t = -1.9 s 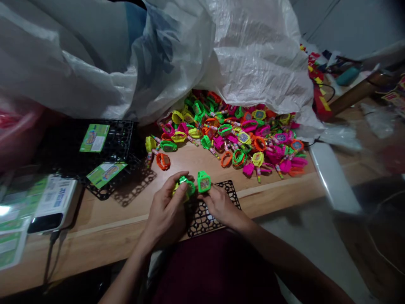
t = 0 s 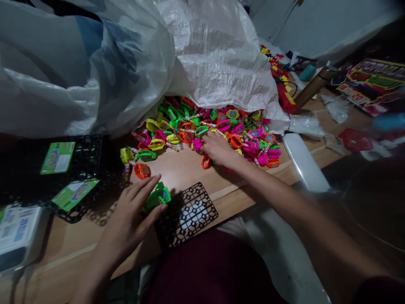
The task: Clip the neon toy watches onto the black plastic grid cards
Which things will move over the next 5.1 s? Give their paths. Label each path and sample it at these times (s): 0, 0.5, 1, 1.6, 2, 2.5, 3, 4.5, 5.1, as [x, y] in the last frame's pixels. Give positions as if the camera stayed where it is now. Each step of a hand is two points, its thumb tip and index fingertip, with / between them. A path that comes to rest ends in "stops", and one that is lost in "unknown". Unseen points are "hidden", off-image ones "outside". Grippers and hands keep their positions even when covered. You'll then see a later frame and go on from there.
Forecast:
orange toy watch: [206, 160] [180, 180] [171, 194] [172, 195] [172, 193] [172, 194] hidden hidden hidden
yellow toy watch: [235, 155] [235, 155] [235, 155] [235, 155] [188, 179] [182, 184] [182, 189] hidden hidden
pink toy watch: [224, 167] [224, 167] [224, 167] [224, 167] [224, 167] [224, 167] [221, 171] [182, 191] [189, 192]
green toy watch: [218, 157] [218, 157] [218, 157] [218, 157] [218, 157] [218, 157] [218, 157] [218, 157] [181, 164]
left hand: [164, 205]/[162, 177] [164, 205]/[164, 185] [178, 200]/[168, 180] [179, 199]/[171, 175] [177, 198]/[171, 178] [182, 199]/[175, 172] [190, 199]/[183, 180] [183, 196]/[177, 186] [183, 196]/[174, 181]
right hand: [204, 149]/[203, 153] [183, 192]/[178, 191] [186, 205]/[173, 203] [235, 171]/[235, 165] [186, 194]/[188, 194] [189, 196]/[181, 197] [216, 177]/[215, 174] [216, 170]/[205, 166] [188, 158]/[184, 161]

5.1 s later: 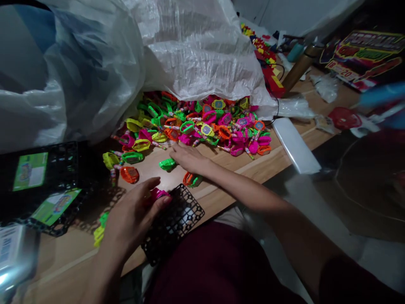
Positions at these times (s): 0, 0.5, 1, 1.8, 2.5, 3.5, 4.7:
black plastic grid card: [175, 220] [173, 226] [171, 230] [173, 222] [172, 228] [174, 227] [159, 210]
pink toy watch: [161, 195] [162, 198] [159, 200] hidden hidden hidden [158, 179]
green toy watch: [168, 164] [170, 178] [165, 191] [164, 187] hidden hidden hidden
green toy watch: [196, 180] [196, 180] [196, 180] [184, 166] [172, 189] [174, 189] [169, 167]
orange toy watch: [189, 179] [189, 179] [189, 179] [189, 179] [189, 179] [178, 180] [169, 157]
left hand: [169, 196]/[161, 182] [168, 202]/[159, 192] [169, 204]/[160, 177] [172, 193]/[167, 175] [180, 192]/[174, 176] [184, 197]/[177, 168] unknown
right hand: [176, 156]/[172, 159] [176, 191]/[168, 192] [182, 196]/[174, 201] [196, 180]/[193, 179] [188, 197]/[178, 198] [189, 193]/[179, 188] [217, 177]/[211, 177]

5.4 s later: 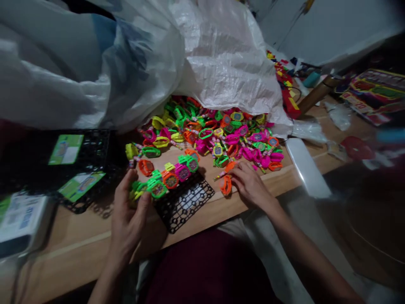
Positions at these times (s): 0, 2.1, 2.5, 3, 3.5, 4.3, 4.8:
orange toy watch: [226, 185] hidden [157, 216] hidden hidden hidden hidden
orange toy watch: [230, 167] [229, 166] [183, 192] [163, 203] [166, 205] [166, 207] hidden
pink toy watch: hidden [241, 174] [241, 174] [241, 174] [218, 182] [181, 195] [179, 201]
right hand: [233, 177]/[227, 175] [223, 180]/[225, 180] [181, 206]/[180, 197] [175, 213]/[164, 205] [225, 169]/[222, 169] [190, 203]/[180, 206] [182, 205]/[175, 206]

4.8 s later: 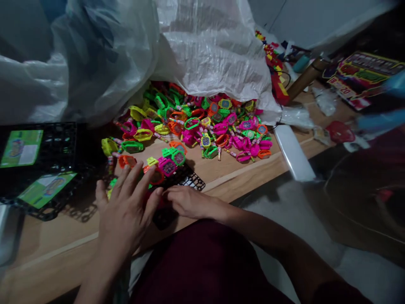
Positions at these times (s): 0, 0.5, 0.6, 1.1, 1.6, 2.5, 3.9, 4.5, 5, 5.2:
pink toy watch: [161, 199] [158, 202] [157, 202] [153, 205] [144, 204] hidden hidden hidden hidden hidden
green toy watch: [210, 152] [206, 163] [204, 163] [167, 185] [169, 190] [161, 194] hidden hidden hidden hidden
orange toy watch: [222, 140] [222, 140] [222, 140] [222, 140] [222, 140] [222, 142] [161, 195] [160, 195] stops
pink toy watch: hidden hidden hidden hidden hidden hidden hidden [199, 154] [170, 182] [165, 184]
left hand: [158, 191]/[156, 165] [154, 191]/[152, 166] [152, 191]/[149, 166] [146, 191]/[145, 165] [146, 192]/[145, 166] [159, 183]/[155, 159] [160, 182]/[157, 160] [157, 181]/[155, 158] [155, 184]/[156, 157] [161, 182]/[159, 155]
right hand: [170, 201]/[163, 203] [215, 159]/[204, 157] [214, 159]/[203, 157] [177, 194]/[168, 196] [178, 197]/[165, 196] [219, 154]/[222, 146] [206, 162]/[208, 163] [205, 164]/[204, 160] [179, 191]/[172, 195] [177, 193]/[169, 197]

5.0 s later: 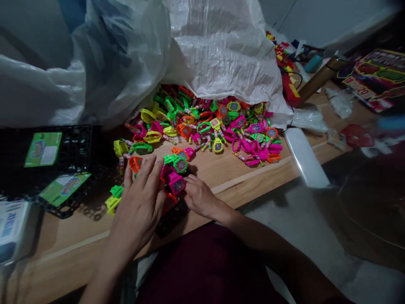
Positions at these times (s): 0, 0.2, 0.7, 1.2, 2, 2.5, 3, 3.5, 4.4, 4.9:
pink toy watch: [177, 184] [173, 187] [165, 188] hidden hidden hidden hidden hidden hidden hidden
pink toy watch: [189, 154] [189, 154] [188, 152] [190, 167] [181, 183] [173, 198] [177, 197] hidden hidden hidden
yellow toy watch: [218, 146] [218, 146] [218, 146] [218, 146] [212, 164] [208, 173] [190, 171] [176, 181] [177, 182] [181, 183]
pink toy watch: hidden hidden hidden hidden hidden hidden hidden hidden [216, 138] [192, 174]
left hand: [163, 187]/[165, 160] [169, 185]/[167, 158] [161, 183]/[160, 159] [163, 183]/[162, 182] [177, 186]/[173, 182] [171, 189]/[173, 185] [171, 189]/[170, 186] [178, 189]/[180, 173] [176, 184]/[177, 169] [174, 182]/[175, 178]
right hand: [186, 193]/[179, 197] [184, 195]/[175, 199] [200, 150]/[193, 149] [190, 181]/[186, 177] [205, 159]/[198, 159] [213, 162]/[206, 162] [186, 188]/[187, 184] [186, 194]/[176, 194] [219, 151]/[219, 146] [190, 188]/[187, 185]

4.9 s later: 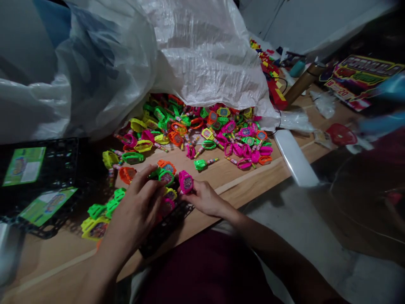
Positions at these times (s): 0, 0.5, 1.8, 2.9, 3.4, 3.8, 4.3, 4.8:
pink toy watch: [185, 182] [177, 195] [177, 193] [174, 169] stops
green toy watch: [201, 165] [201, 165] [181, 181] hidden hidden hidden hidden hidden
green toy watch: [209, 144] [209, 144] [209, 144] [173, 203] [159, 224] [139, 239] [138, 235] [138, 235]
pink toy watch: hidden hidden [245, 165] [245, 165] [245, 165] [245, 165] [227, 165] [174, 206]
left hand: [164, 192]/[167, 188] [179, 191]/[181, 183] [181, 197]/[183, 168] [133, 211]/[135, 189] [135, 210]/[138, 188] [146, 208]/[145, 185] [144, 203]/[146, 182] [130, 214]/[119, 191]
right hand: [183, 197]/[181, 194] [191, 186]/[184, 187] [186, 196]/[174, 188] [172, 217]/[173, 212] [169, 231]/[158, 236] [170, 217]/[163, 218] [225, 181]/[225, 180] [174, 214]/[179, 210]

